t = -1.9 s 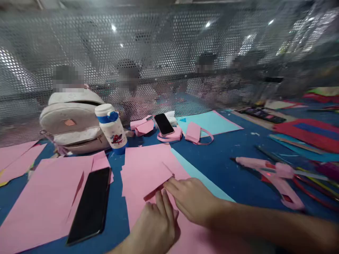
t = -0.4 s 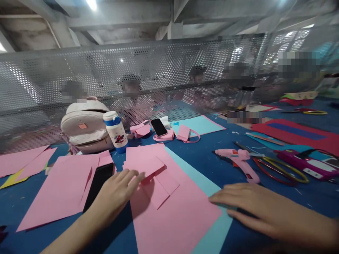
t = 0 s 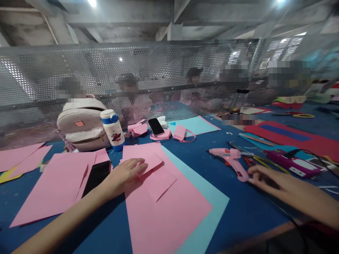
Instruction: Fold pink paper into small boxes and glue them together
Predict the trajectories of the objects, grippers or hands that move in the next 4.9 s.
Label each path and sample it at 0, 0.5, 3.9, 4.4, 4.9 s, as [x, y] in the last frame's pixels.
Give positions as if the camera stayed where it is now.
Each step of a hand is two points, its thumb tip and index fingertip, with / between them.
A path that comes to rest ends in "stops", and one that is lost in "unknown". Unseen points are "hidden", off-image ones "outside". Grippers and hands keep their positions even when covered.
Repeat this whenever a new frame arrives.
folded pink paper: [156, 176] [157, 176] [153, 174] [156, 168] [156, 169]
pink hot glue gun: [229, 157] [221, 158] [224, 152] stops
left hand: [138, 175]/[147, 166] [134, 177]/[149, 170] [164, 211]/[170, 201] [149, 190]/[158, 171] [143, 189]/[158, 173]
right hand: [249, 176]/[248, 175] [222, 165]/[220, 161] [159, 171]/[151, 155] [157, 163]/[152, 152] [158, 165]/[152, 153]

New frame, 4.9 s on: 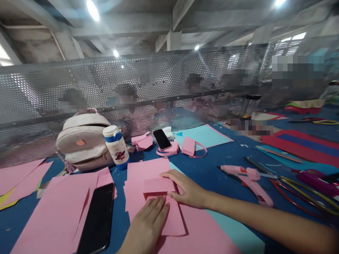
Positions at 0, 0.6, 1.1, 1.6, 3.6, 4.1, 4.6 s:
folded pink paper: [165, 198] [165, 200] [158, 200] [154, 204] [170, 213] [170, 217] [172, 212]
left hand: [151, 224]/[169, 203] [155, 213]/[166, 205] [154, 205]/[157, 207] [153, 191]/[161, 204] [165, 219]/[159, 206] [162, 223]/[153, 203] [166, 199]/[166, 195]
right hand: [168, 194]/[160, 177] [169, 198]/[160, 178] [165, 194]/[153, 172] [166, 205]/[177, 203] unknown

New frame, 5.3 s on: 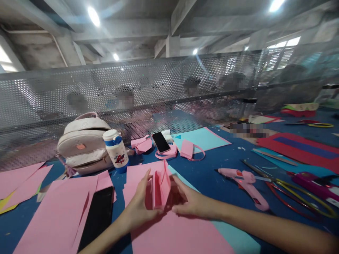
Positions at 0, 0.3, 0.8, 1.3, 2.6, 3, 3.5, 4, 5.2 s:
folded pink paper: [160, 189] [160, 188] [167, 186] [167, 184] [164, 184] [164, 184] [163, 184] [163, 183] [168, 197]
left hand: [163, 210]/[150, 169] [159, 210]/[156, 172] [157, 201]/[165, 192] [156, 203]/[162, 186] [152, 190]/[158, 187] [152, 189]/[157, 191] [152, 190]/[158, 191] [152, 188]/[156, 197] [155, 195]/[159, 194]
right hand: [172, 212]/[164, 187] [177, 196]/[168, 174] [179, 187]/[171, 176] [173, 184]/[174, 183] [174, 185]/[169, 186] [173, 184]/[171, 187] [172, 184]/[172, 188] [173, 182]/[175, 191] [177, 187]/[169, 189]

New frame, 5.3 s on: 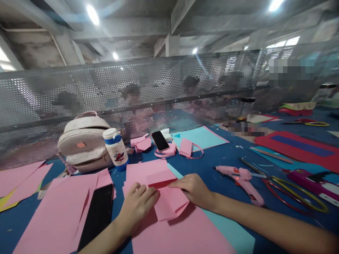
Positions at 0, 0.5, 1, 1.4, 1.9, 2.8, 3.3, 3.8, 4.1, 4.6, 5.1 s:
folded pink paper: [166, 195] [165, 197] [161, 185] [156, 176] [159, 178] [159, 180] [168, 199] [166, 198] [165, 195] [177, 213] [175, 215]
left hand: [153, 194]/[158, 192] [150, 198]/[157, 197] [150, 190]/[150, 197] [147, 182]/[138, 164] [145, 188]/[154, 179] [150, 189]/[148, 170] [149, 199]/[159, 189] [149, 199]/[161, 193] [150, 199]/[161, 192] [166, 247]/[161, 184] [170, 246]/[157, 184]
right hand: [175, 185]/[168, 188] [178, 191]/[170, 193] [172, 184]/[179, 192] [169, 180]/[175, 184] [172, 177]/[179, 184] [171, 185]/[178, 191] [175, 193]/[167, 194] [174, 192]/[166, 192] [174, 194]/[167, 191] [179, 197]/[187, 202] [185, 190]/[184, 195]

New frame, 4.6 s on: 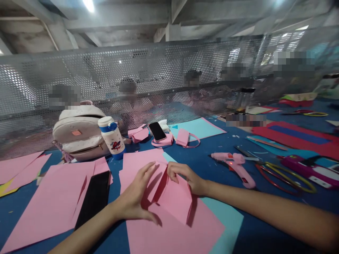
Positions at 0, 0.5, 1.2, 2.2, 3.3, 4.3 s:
folded pink paper: [171, 192] [167, 193] [182, 212] [169, 203] stops
left hand: [160, 223]/[155, 167] [162, 220]/[151, 165] [150, 242]/[146, 202] [157, 206]/[164, 197] [148, 211]/[166, 195] [161, 214]/[168, 193]
right hand: [172, 177]/[180, 183] [178, 170]/[177, 176] [171, 184]/[167, 180] [169, 183]/[173, 186] [166, 186]/[162, 187] [167, 184]/[164, 188]

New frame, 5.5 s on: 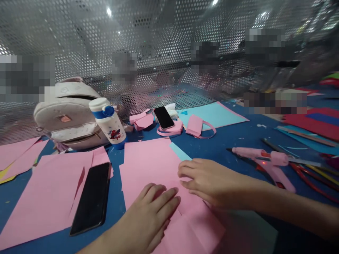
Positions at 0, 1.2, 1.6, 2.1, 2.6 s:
folded pink paper: [186, 217] [187, 230] [176, 230] [174, 219] [172, 208]
left hand: [167, 218]/[183, 198] [158, 201]/[153, 197] [154, 194]/[151, 192] [153, 191]/[155, 196] [148, 201]/[160, 195]

